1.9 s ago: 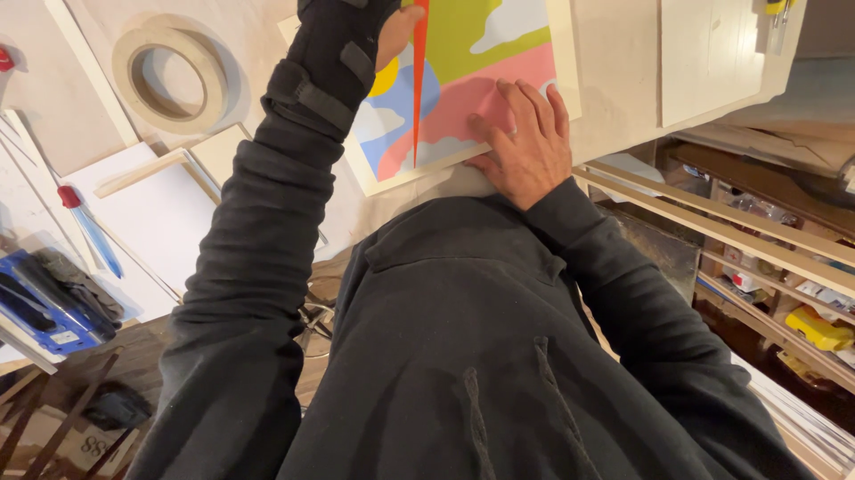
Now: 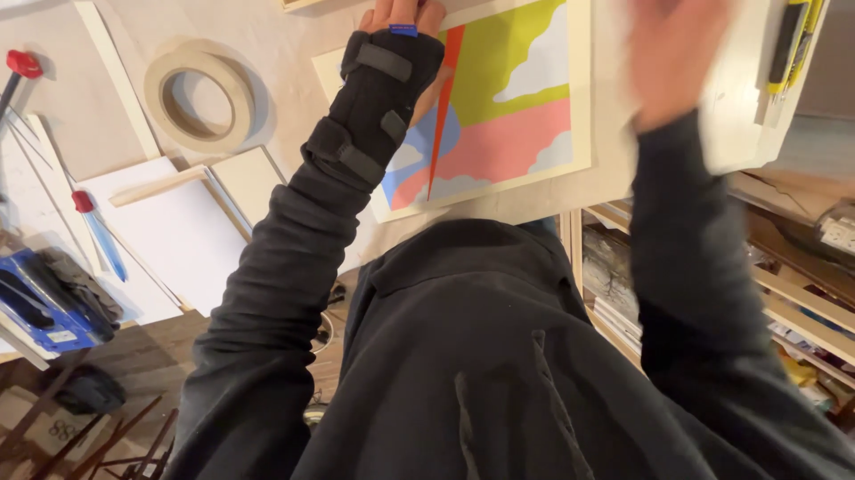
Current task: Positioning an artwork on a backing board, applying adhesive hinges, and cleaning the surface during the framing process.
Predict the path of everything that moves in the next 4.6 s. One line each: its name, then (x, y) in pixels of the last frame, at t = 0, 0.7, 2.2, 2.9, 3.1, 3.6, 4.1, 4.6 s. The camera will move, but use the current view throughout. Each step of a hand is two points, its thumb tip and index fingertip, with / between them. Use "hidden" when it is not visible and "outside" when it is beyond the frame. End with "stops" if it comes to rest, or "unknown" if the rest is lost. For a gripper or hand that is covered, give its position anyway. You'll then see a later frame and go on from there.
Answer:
crumpled white tissue: hidden (447, 109) (456, 120) (465, 205) (469, 210) (478, 217) stops
curled white paper sheet: (180, 243) (180, 243) (180, 243) (180, 243) (180, 243) (180, 243) (217, 232) (214, 226)
left hand: (441, 72)/(437, 20) (441, 66)/(438, 20) (449, 161)/(452, 140) (255, 259)/(192, 261) (274, 241)/(197, 245) (222, 278)/(166, 284) (204, 300)/(204, 296) (246, 286)/(248, 287)
right hand: (587, 42)/(598, 30) (462, 133)/(456, 114) (461, 122)/(494, 104) (497, 189)/(512, 174) (501, 196)/(517, 183) (508, 204)/(524, 193) (505, 197)/(521, 186) (503, 192)/(510, 180)

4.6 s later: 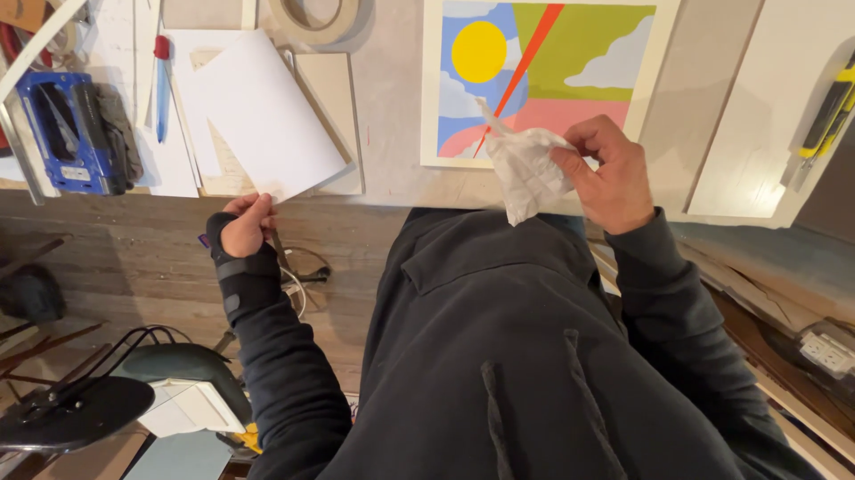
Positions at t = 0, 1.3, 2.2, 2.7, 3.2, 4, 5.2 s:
crumpled white tissue: (526, 168) (449, 226) (566, 201) (560, 209) (567, 210) (569, 236) (573, 72)
white paper with center crease: hidden (392, 223) (531, 85) (537, 83) (548, 83) (543, 81) (528, 84)
curled white paper sheet: (265, 117) (355, 125) (174, 104) (205, 71) stops
left hand: (262, 195)/(262, 199) (333, 132)/(365, 133) (123, 176)/(128, 172) (532, 173)/(554, 134) (529, 143)/(559, 117) (521, 130)/(556, 114) (499, 122)/(537, 34)
right hand: (557, 155)/(567, 147) (386, 203)/(374, 129) (604, 141)/(606, 126) (613, 151)/(605, 139) (618, 157)/(603, 148) (613, 219)/(597, 214) (566, 83)/(569, 66)

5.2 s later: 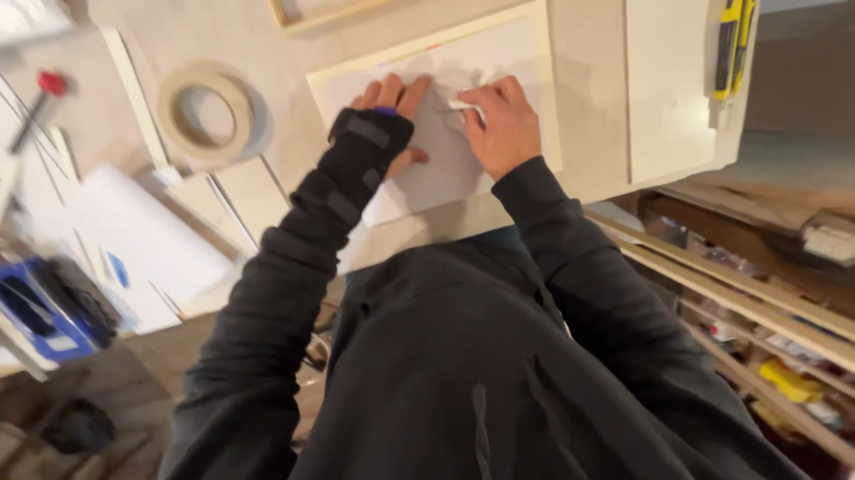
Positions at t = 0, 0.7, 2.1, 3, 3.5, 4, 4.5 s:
crumpled white tissue: (470, 93) (459, 73) (413, 90) (437, 89) (493, 60) (416, 93) (538, 100)
left hand: (422, 158)/(424, 70) (413, 173)/(416, 68) stops
right hand: (469, 104)/(464, 90) (453, 106)/(457, 100) (431, 117)/(435, 115) (450, 112)/(454, 108) (473, 89)/(478, 90) (432, 117)/(429, 114) (537, 106)/(543, 104)

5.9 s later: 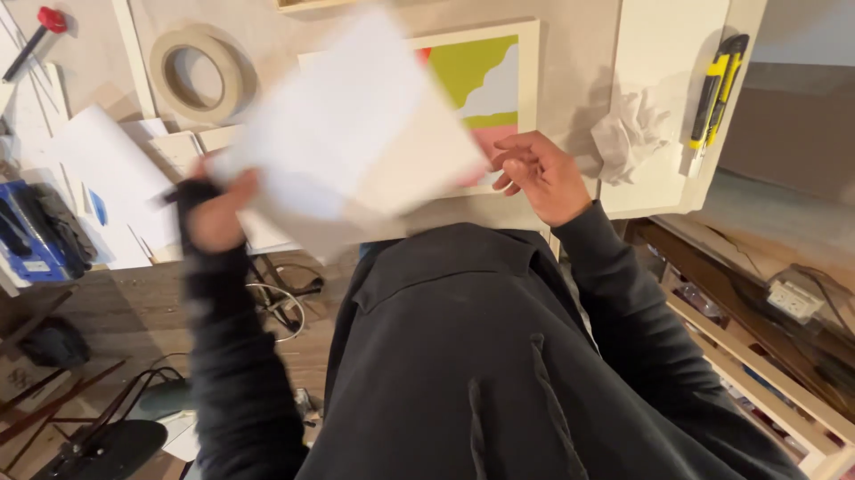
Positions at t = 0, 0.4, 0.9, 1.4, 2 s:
colorful artwork on cream backing board: (448, 104) (448, 104) (424, 120) (425, 105) (362, 91)
white paper with center crease: (350, 133) (87, 208) (66, 217) stops
left hand: (242, 175)/(231, 148) (100, 240)/(85, 230) (324, 171)/(305, 140) (293, 149)/(306, 127) (231, 110)/(244, 92)
right hand: (511, 157)/(505, 148) (557, 133)/(556, 128) (547, 112)/(544, 101) (563, 92)/(558, 70) (499, 166)/(509, 50)

